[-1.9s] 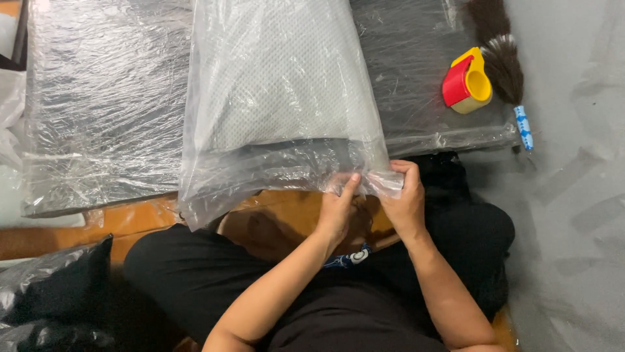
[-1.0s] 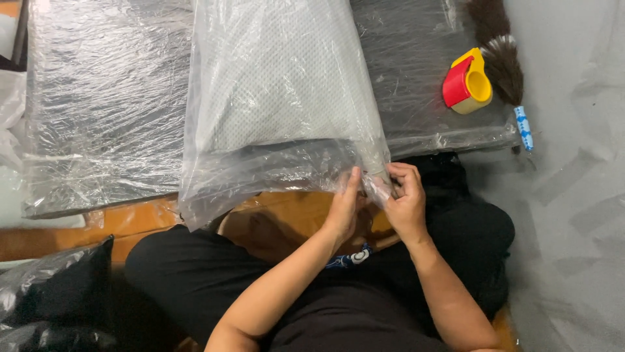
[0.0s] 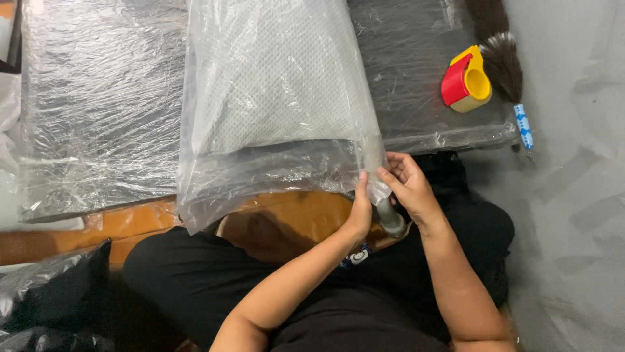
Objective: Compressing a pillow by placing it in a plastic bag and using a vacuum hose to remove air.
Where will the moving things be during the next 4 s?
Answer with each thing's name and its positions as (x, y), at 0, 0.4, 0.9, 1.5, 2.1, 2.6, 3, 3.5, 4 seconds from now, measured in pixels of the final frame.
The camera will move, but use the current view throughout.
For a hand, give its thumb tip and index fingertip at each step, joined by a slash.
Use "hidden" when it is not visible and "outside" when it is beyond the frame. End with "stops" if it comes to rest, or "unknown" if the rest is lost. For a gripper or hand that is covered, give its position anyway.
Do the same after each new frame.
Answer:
gray vacuum hose: (381, 194) (380, 192) (380, 189) (380, 189) (373, 187) (375, 189) (371, 187) stops
left hand: (374, 163)/(385, 177) (365, 159)/(393, 185) (373, 162)/(376, 169) (365, 164)/(378, 178) (355, 166)/(367, 166) (370, 167)/(374, 184) (362, 168)/(367, 175) (364, 169)/(366, 179) (371, 169)/(371, 179)
right hand: (378, 169)/(384, 156) (377, 174)/(382, 157) (385, 169)/(387, 165) (378, 136)/(364, 161) (351, 148)/(348, 146) (372, 139)/(348, 153) (353, 160)/(346, 166) (343, 157)/(345, 156) (342, 156)/(349, 165)

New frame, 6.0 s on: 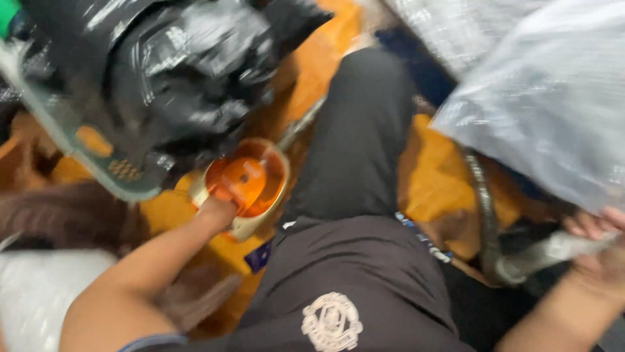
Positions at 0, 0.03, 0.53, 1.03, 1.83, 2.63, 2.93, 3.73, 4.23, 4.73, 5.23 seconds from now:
white pillow in clear plastic bag: (557, 88) (567, 89) outside outside outside outside outside outside outside outside outside
right hand: (608, 215)/(611, 228) (606, 215)/(609, 229) (580, 209)/(580, 227) (578, 207)/(578, 225) (575, 216)/(582, 226) (562, 213)/(560, 218) (562, 215)/(565, 227) stops

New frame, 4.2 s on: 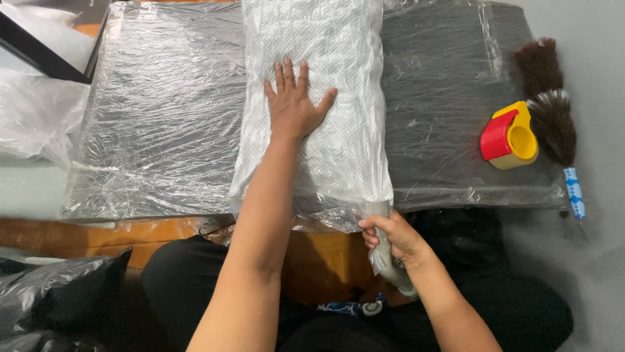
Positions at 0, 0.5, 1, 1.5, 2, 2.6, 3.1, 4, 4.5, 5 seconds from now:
left hand: (335, 90)/(303, 61) (335, 90)/(303, 62) (335, 91)/(303, 64) (335, 92)/(303, 66) (335, 93)/(303, 67) (334, 93)/(303, 68) (334, 94)/(303, 68) (334, 92)/(303, 68) (328, 39)/(302, 14) (333, 36)/(302, 20)
right hand: (360, 224)/(372, 229) (360, 224)/(371, 228) (360, 224)/(373, 228) (359, 224)/(368, 226) (359, 223)/(369, 227) (359, 223)/(369, 227) (358, 222)/(372, 228) (358, 221)/(364, 223) (358, 226)/(356, 226) (359, 229)/(362, 229)

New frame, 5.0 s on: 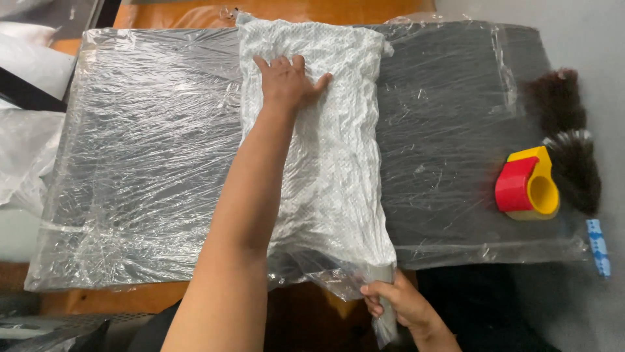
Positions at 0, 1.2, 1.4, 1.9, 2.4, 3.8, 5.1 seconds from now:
gray vacuum hose: (385, 311) (390, 297) (393, 296) (393, 304) stops
left hand: (331, 73)/(296, 52) (329, 46)/(287, 45) (333, 42)/(290, 52) (376, 54)/(352, 51) (306, 51)/(285, 33) (358, 159)/(334, 116) (302, 166)/(287, 134)
right hand: (361, 289)/(364, 288) (368, 288)/(365, 282) (368, 286)/(371, 288) (371, 287)/(369, 281) (368, 283)/(372, 284) (364, 278)/(377, 284) (364, 281)/(361, 277)

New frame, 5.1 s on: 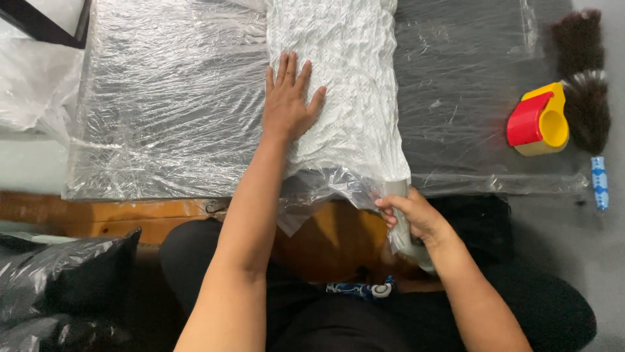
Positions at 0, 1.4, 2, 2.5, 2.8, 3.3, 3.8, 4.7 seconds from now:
right hand: (378, 204)/(374, 202) (377, 203)/(375, 204) (376, 204)/(381, 208) (376, 204)/(376, 204) (376, 204)/(377, 204) (376, 204)/(388, 210) (373, 202)/(385, 209) (368, 205)/(381, 208)

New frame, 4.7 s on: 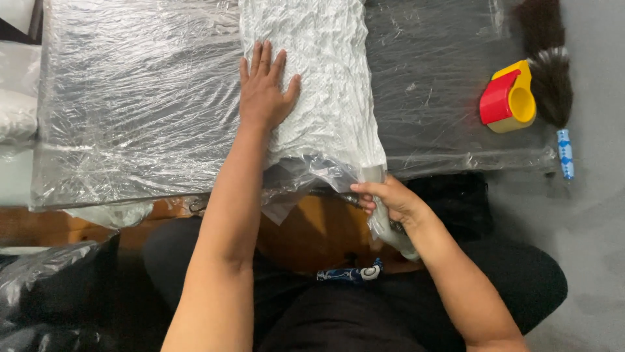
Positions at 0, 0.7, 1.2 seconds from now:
white pillow in clear plastic bag: (308, 68) (307, 73) (305, 84)
gray vacuum hose: (380, 212) (377, 216) (372, 223)
left hand: (300, 75)/(283, 48) (381, 200)/(370, 209) (364, 198)/(373, 224)
right hand: (352, 188)/(365, 191) (349, 187)/(363, 194) (354, 179)/(354, 201)

